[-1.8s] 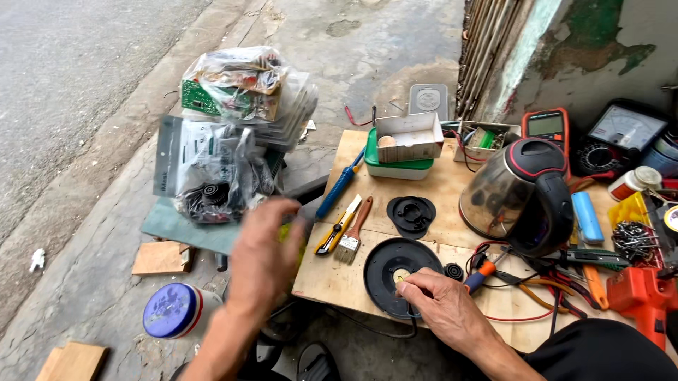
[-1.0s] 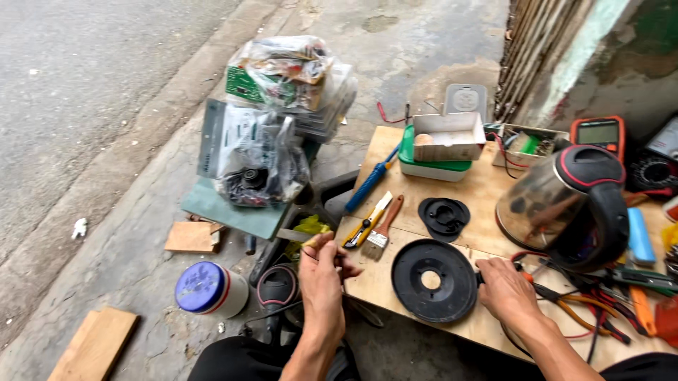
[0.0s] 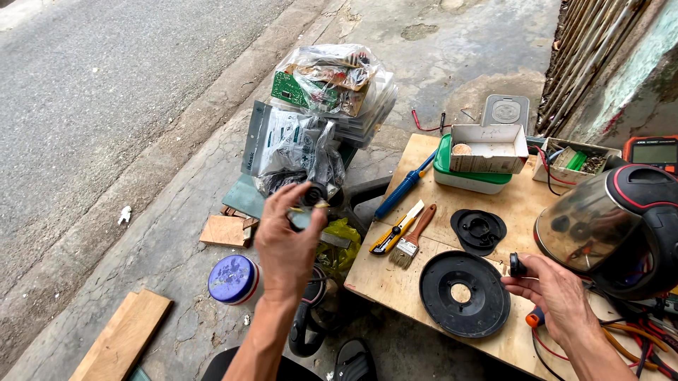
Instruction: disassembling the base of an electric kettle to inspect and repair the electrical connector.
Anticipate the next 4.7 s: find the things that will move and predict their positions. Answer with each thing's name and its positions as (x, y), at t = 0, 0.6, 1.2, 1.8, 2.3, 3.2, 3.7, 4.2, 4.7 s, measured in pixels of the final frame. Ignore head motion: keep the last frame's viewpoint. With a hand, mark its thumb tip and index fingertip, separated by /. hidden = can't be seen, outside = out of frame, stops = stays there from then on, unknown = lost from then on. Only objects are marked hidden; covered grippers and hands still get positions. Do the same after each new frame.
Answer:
small round black kettle connector: (516, 266) (510, 269) (507, 273) (503, 274) (501, 274) (507, 266) (513, 232) (528, 230) (493, 224)
round black kettle connector with metal contacts: (311, 196) (339, 209) (351, 231) (356, 231) (356, 231) (289, 178) (298, 179) stops
black power cord with wire terminals: (316, 279) (347, 277) (378, 278) (380, 278) (379, 278) (300, 261) (388, 259) (395, 266) (389, 255)
left hand: (320, 205)/(306, 185) (344, 227)/(330, 201) (337, 231)/(354, 242) (344, 230)/(356, 242) (344, 229)/(357, 241) (305, 179)/(275, 161) (462, 222)/(471, 240) (476, 230)/(487, 249) (463, 226)/(458, 241)
right hand: (522, 257)/(514, 262) (515, 261)/(508, 266) (512, 264)/(505, 267) (509, 266)/(502, 268) (505, 265)/(498, 268) (512, 258)/(506, 257) (519, 231)/(510, 219) (539, 228)/(534, 222) (503, 223)/(506, 222)

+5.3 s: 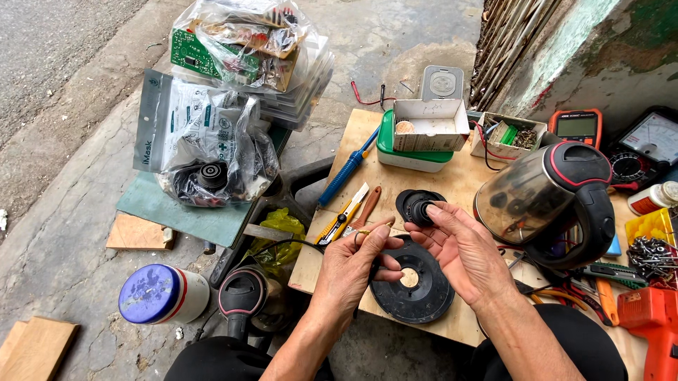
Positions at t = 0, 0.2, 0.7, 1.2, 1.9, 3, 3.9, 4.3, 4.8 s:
small round black kettle connector: (423, 213) (426, 213) (421, 216) (418, 217) (400, 230) (407, 234) (459, 254) (468, 258) (468, 258)
black power cord with wire terminals: (371, 270) (372, 271) (376, 273) (377, 278) (369, 303) (376, 302) (374, 297) (391, 289) (429, 301)
left hand: (385, 227)/(399, 245) (375, 223)/(392, 226) (373, 232)/(399, 228) (395, 241)/(409, 231) (419, 269)/(399, 243) (368, 230)/(378, 237) (371, 231)/(376, 235) (371, 230)/(377, 238) (407, 250)/(409, 252)
right hand: (431, 212)/(436, 207) (434, 214)/(436, 207) (428, 216)/(427, 207) (427, 219)/(426, 207) (415, 228)/(403, 215) (418, 231)/(410, 216) (463, 251)/(462, 242) (562, 266)/(548, 268) (528, 303)/(536, 294)

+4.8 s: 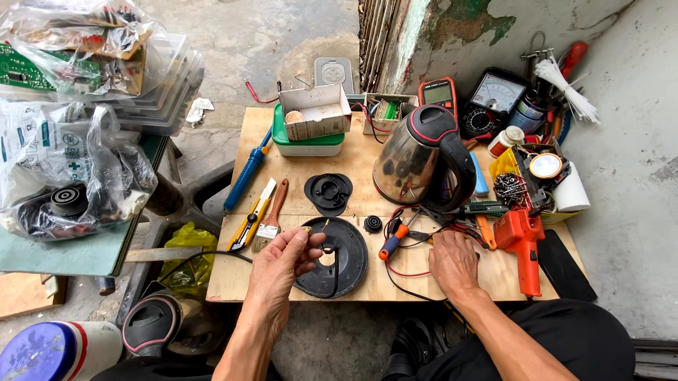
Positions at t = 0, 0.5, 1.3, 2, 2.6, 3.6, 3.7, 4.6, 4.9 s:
black power cord with wire terminals: (335, 271) (337, 273) (337, 270) (334, 277) (333, 284) (333, 287) (333, 287) (313, 288) (325, 285)
orange-handled needle-nose pliers: (428, 239) (428, 239) (428, 232) (322, 321) (319, 323) (315, 323) (315, 323) (346, 315) (430, 248)
left hand: (305, 230)/(310, 231) (309, 239)/(314, 235) (314, 242)/(316, 238) (298, 259)/(301, 256) (291, 271)/(297, 277) (290, 270)/(299, 271) (291, 269)/(299, 272) (276, 248)/(279, 251) (291, 253)/(300, 247)
right hand: (433, 251)/(437, 242) (434, 239)/(432, 234) (432, 236)/(431, 223) (323, 334)/(308, 347) (319, 339)/(305, 352) (308, 335)/(311, 363) (309, 334)/(311, 362) (344, 334)/(341, 354) (428, 253)/(440, 258)

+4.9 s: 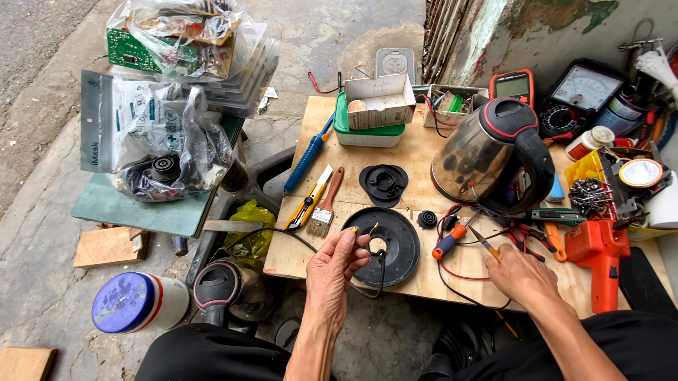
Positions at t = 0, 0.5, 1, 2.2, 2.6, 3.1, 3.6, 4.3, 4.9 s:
black power cord with wire terminals: (381, 271) (385, 272) (391, 278) (389, 275) (392, 267) stops
orange-handled needle-nose pliers: (492, 250) (488, 245) (488, 245) (412, 301) (391, 300) (385, 302) stops
left hand: (351, 235)/(358, 231) (356, 237)/(364, 237) (389, 255)/(392, 252) (366, 245)/(372, 246) (364, 249)/(366, 256) (359, 249)/(364, 263) (360, 251)/(365, 261) stops
right hand: (488, 255)/(501, 262) (412, 237)/(403, 235) (392, 242)/(391, 243) (407, 317)/(383, 318) (388, 314)/(364, 324) (380, 318)/(362, 330) (381, 318)/(366, 331) (380, 313)/(379, 344) (378, 316)/(378, 346)

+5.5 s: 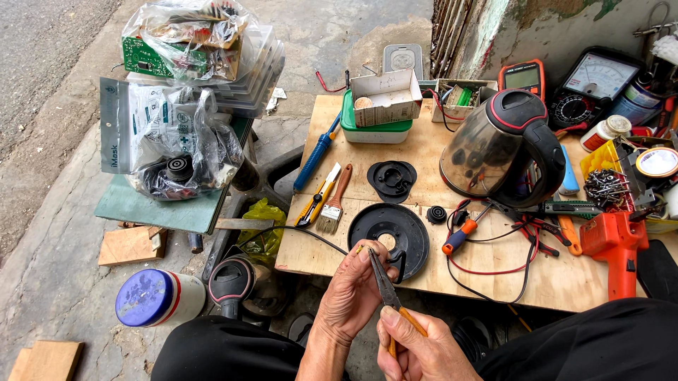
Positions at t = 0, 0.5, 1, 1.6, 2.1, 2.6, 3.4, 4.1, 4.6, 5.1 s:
black power cord with wire terminals: (402, 262) (392, 285) (391, 288) (405, 268) (405, 268) (390, 284) (391, 281) (409, 262) stops
orange-handled needle-nose pliers: (391, 301) (411, 286) (409, 286) (400, 296) (398, 298) (412, 286) (411, 284) (404, 293) stops
left hand: (368, 252)/(375, 257) (383, 246)/(390, 246) (381, 244)/(389, 248) (377, 249)/(385, 251) (377, 251)/(384, 254) (386, 242)/(395, 244) (384, 244)/(391, 244) (381, 251)/(386, 249) stops
right hand: (383, 311)/(385, 343) (412, 298)/(407, 326) (409, 297)/(407, 327) (393, 307)/(393, 337) (391, 308)/(391, 339) (410, 299)/(386, 316) (411, 297)/(390, 320) (399, 304)/(398, 333) (394, 302)/(395, 334) (392, 304)/(394, 334)

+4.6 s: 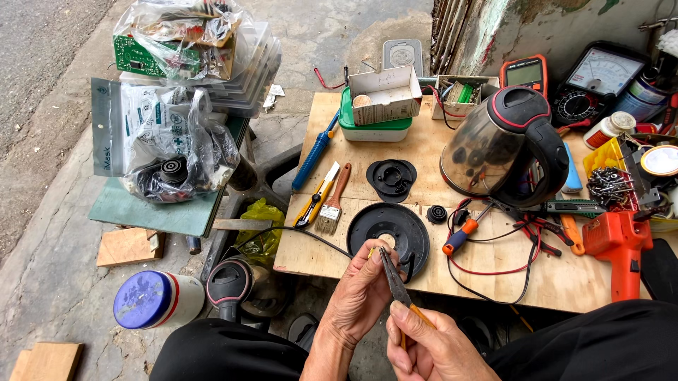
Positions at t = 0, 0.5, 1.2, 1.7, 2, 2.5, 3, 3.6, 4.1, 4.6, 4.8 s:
black power cord with wire terminals: (410, 265) (409, 264) (411, 265) (411, 265) (341, 251) (368, 258) (345, 210) (324, 189) (277, 201) (299, 191) (309, 187)
orange-handled needle-nose pliers: (402, 296) (400, 296) (402, 296) (403, 296) (405, 298) (510, 236) (518, 240) stops
left hand: (380, 254)/(384, 251) (379, 255)/(384, 254) (382, 253)/(388, 252) (382, 253)/(388, 254) (380, 253)/(385, 249) (338, 223)/(343, 214) (301, 173)/(309, 169) (275, 147)/(286, 147) (222, 160)/(234, 159) (256, 143)/(269, 142) (266, 137)/(278, 135)
right hand: (394, 305)/(395, 337) (392, 307)/(394, 338) (395, 307)/(398, 336) (395, 307)/(401, 339) (398, 316)/(392, 339) (507, 246)/(528, 232) (415, 183)/(411, 187) (467, 152)/(468, 167) (428, 177)/(451, 198) (451, 178)/(457, 145) (445, 179)/(447, 156)

